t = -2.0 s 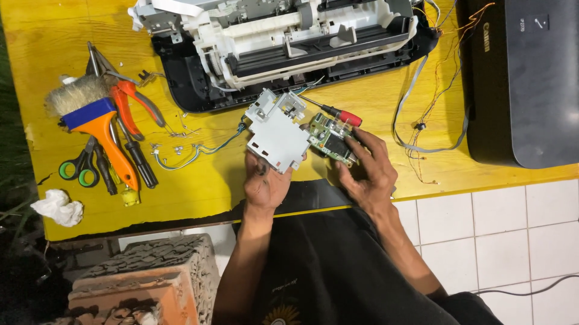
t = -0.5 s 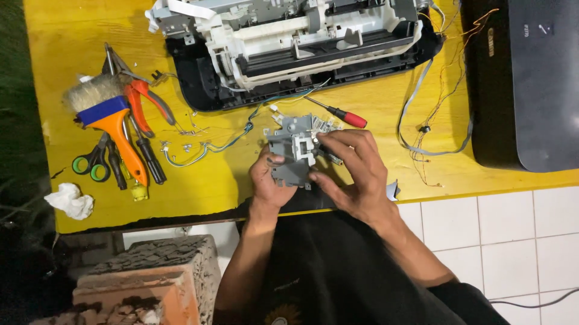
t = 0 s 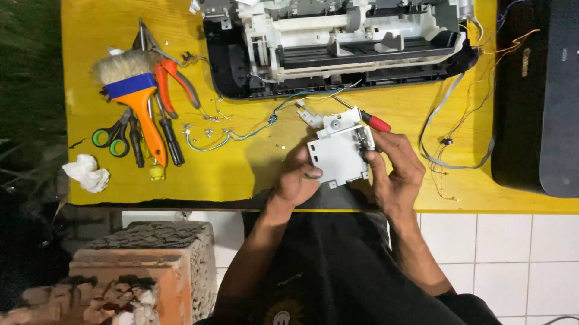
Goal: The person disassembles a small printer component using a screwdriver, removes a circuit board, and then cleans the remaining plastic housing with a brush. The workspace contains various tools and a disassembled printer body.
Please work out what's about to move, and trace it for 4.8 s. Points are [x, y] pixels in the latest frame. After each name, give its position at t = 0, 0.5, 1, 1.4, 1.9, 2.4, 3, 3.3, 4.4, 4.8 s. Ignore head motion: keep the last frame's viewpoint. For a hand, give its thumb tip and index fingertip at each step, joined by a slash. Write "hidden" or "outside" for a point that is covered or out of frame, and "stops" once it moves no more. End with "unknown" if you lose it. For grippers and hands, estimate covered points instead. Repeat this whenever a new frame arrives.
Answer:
grey metal bracket with white plastic clip: [340, 152] [352, 149] [310, 146] [249, 147] [258, 128] [265, 124] [273, 143] [289, 134] [316, 117] [313, 117]
orange-handled paintbrush: [135, 97] [135, 97] [135, 97] [135, 97] [135, 97] [133, 98] [177, 114] [342, 152] [322, 186] [326, 148]
left hand: [322, 172]/[326, 139] [346, 189]/[352, 146] [293, 142]/[314, 122] [209, 147]/[235, 138] [211, 135]/[234, 122] [227, 138]/[248, 123] [239, 139]/[258, 123] [259, 134]/[281, 115] [288, 128]/[300, 118] [302, 128]/[319, 114]
right hand: [367, 149]/[368, 131] [376, 140]/[373, 130] [334, 137]/[337, 129] [213, 159]/[211, 146] [159, 138]/[126, 127] [159, 119]/[141, 124] [188, 113]/[202, 101] [355, 155]/[385, 150] [318, 187]/[310, 170] [323, 148]/[326, 129]

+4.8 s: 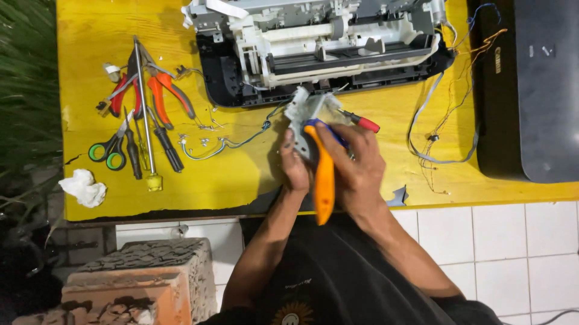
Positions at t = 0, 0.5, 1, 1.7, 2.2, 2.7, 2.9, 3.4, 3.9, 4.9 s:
grey metal bracket with white plastic clip: [306, 122] [311, 128] [312, 127] [308, 128] [330, 139] [327, 140] [327, 139] [315, 132] [324, 131] [338, 135]
orange-handled paintbrush: [320, 147] [359, 135] [331, 172] [350, 150] [404, 123] [371, 160] [399, 163] [372, 159] [393, 158] [429, 136]
left hand: [296, 133]/[311, 119] [293, 136]/[306, 120] [288, 135]/[295, 125] [289, 140]/[294, 106] [335, 169]/[332, 96] [338, 175]/[321, 99] [333, 169]/[314, 99] [325, 154]/[288, 94] [336, 158]/[300, 92] [338, 163]/[317, 100]
right hand: [318, 147]/[319, 128] [357, 134]/[345, 122] [324, 176]/[318, 170] [345, 150]/[340, 145] [393, 123]/[392, 115] [359, 167]/[371, 153] [395, 171]/[402, 154] [367, 172]/[371, 160] [377, 159]/[382, 148] [425, 140]/[419, 132]

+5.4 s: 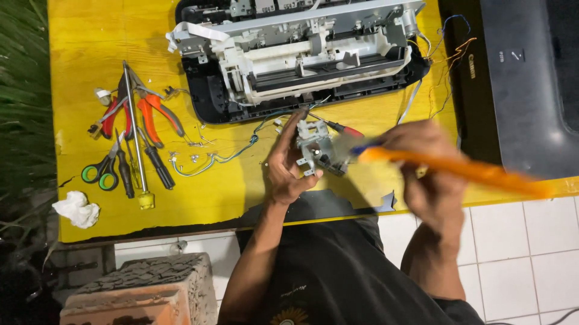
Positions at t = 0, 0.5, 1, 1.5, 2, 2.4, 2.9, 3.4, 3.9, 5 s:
grey metal bracket with white plastic clip: [318, 147] [311, 152] [324, 154] [321, 158] [320, 162] [319, 164] [319, 169] [318, 176] [328, 177] [334, 184]
orange-handled paintbrush: [398, 156] [338, 166] [382, 166] [380, 150] [396, 132] [392, 138] [427, 148] [413, 141] [371, 146] [383, 145]
left hand: [316, 173]/[298, 116] [299, 193]/[298, 121] [341, 179]/[299, 119] [316, 170]/[293, 123] [319, 184]/[293, 129] [328, 187]/[290, 124] [320, 185]/[294, 133] [312, 186]/[320, 156] [324, 189]/[337, 149] [322, 189]/[337, 154]
right hand: [406, 155]/[390, 150] [332, 179]/[330, 169] [380, 171]/[378, 155] [392, 145]/[374, 141] [407, 132]/[393, 129] [409, 140]/[390, 131] [414, 155]/[418, 134] [407, 148]/[410, 127] [357, 152]/[362, 137] [353, 168]/[367, 135]

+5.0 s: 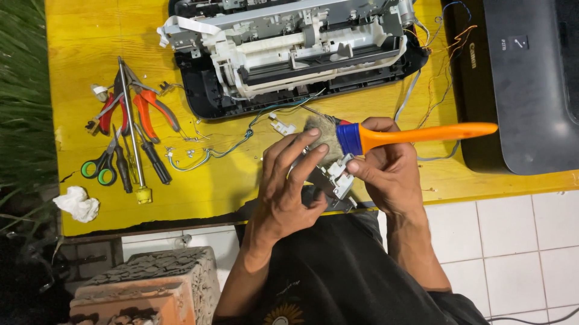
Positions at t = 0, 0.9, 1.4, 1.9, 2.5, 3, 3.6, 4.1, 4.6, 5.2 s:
grey metal bracket with white plastic clip: [327, 179] [323, 180] [325, 165] [315, 146] [308, 134] [300, 130] [293, 125] [291, 124] [288, 132] [299, 127]
orange-handled paintbrush: [378, 138] [370, 138] [364, 115] [327, 179] [319, 182] [345, 147] [355, 159] [351, 167] [342, 162] [310, 171]
left hand: [316, 184]/[328, 148] [311, 188]/[331, 166] [315, 174]/[313, 147] [286, 152]/[307, 145] [279, 152]/[288, 165] [271, 153]/[286, 134] [261, 147]/[276, 120] [262, 147]/[271, 121] [254, 146]/[262, 123] [261, 149]/[265, 127]
right hand: [347, 163]/[362, 129] [341, 167]/[352, 130] [345, 126]/[354, 104] [317, 179]/[316, 155] [314, 177]/[304, 159] [350, 143]/[327, 135] [359, 167]/[336, 140] [351, 194]/[333, 147] [349, 204]/[333, 149] [313, 182]/[308, 161]

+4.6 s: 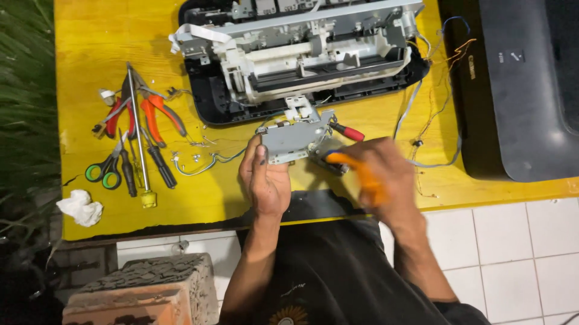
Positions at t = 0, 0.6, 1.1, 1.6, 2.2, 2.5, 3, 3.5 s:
grey metal bracket with white plastic clip: [295, 135] [304, 131] [301, 136] [279, 138] [303, 132] [292, 143] [300, 143] [278, 153]
orange-handled paintbrush: [349, 163] [319, 171] [313, 163] [333, 157] [305, 188] [376, 144] [419, 125] [369, 170]
left hand: [261, 148]/[269, 126] [267, 151]/[271, 130] [263, 146]/[269, 127] [246, 147]/[250, 123] [282, 154]/[280, 138] [270, 153]/[272, 134] [269, 155]/[277, 141] [263, 159]/[239, 112]
right hand: [358, 204]/[339, 152] [323, 182]/[317, 162] [321, 166]/[321, 168] [347, 157]/[326, 152] [306, 192]/[287, 163] [368, 142]/[358, 132] [398, 124]/[395, 104] [352, 185]/[336, 173]

